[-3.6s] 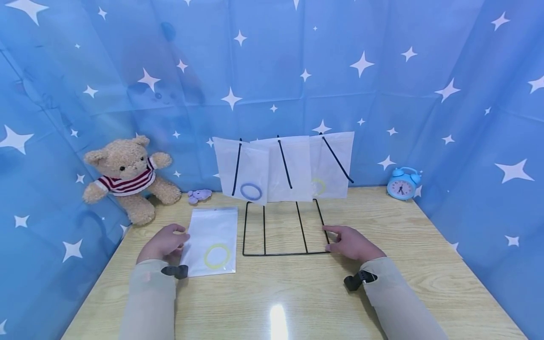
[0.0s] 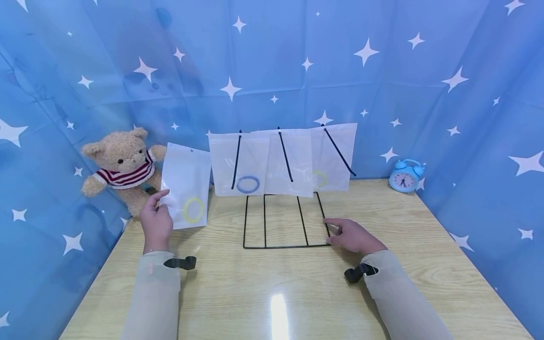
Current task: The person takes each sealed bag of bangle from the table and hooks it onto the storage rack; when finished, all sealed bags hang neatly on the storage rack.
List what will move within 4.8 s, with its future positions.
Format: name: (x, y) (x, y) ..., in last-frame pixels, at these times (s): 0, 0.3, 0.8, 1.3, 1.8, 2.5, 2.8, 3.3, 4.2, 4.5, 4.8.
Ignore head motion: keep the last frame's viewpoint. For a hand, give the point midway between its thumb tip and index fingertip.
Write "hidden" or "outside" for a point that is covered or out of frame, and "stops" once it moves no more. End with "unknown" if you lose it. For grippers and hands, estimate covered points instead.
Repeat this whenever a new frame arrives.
white sealed bag with yellow bangle: (185, 186) (175, 184) (171, 183) (183, 188) (209, 192) (239, 209) (250, 214) (263, 222) (267, 212) stops
left hand: (170, 197) (161, 199) (158, 201) (167, 200) (187, 200) (216, 206) (227, 209) (237, 213) (237, 208) stops

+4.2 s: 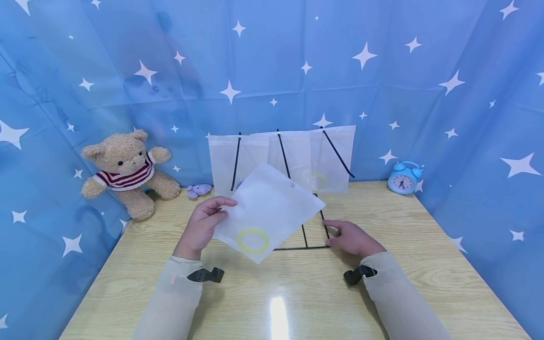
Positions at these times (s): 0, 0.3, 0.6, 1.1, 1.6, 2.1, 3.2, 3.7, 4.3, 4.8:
white sealed bag with yellow bangle: (266, 213) (267, 213) (266, 210) (265, 206) (265, 199) (270, 195) (279, 196) (277, 198) (266, 186) (264, 180)
left hand: (237, 209) (237, 209) (237, 208) (239, 206) (240, 204) (243, 208) (259, 226) (256, 222) (255, 212) (254, 208)

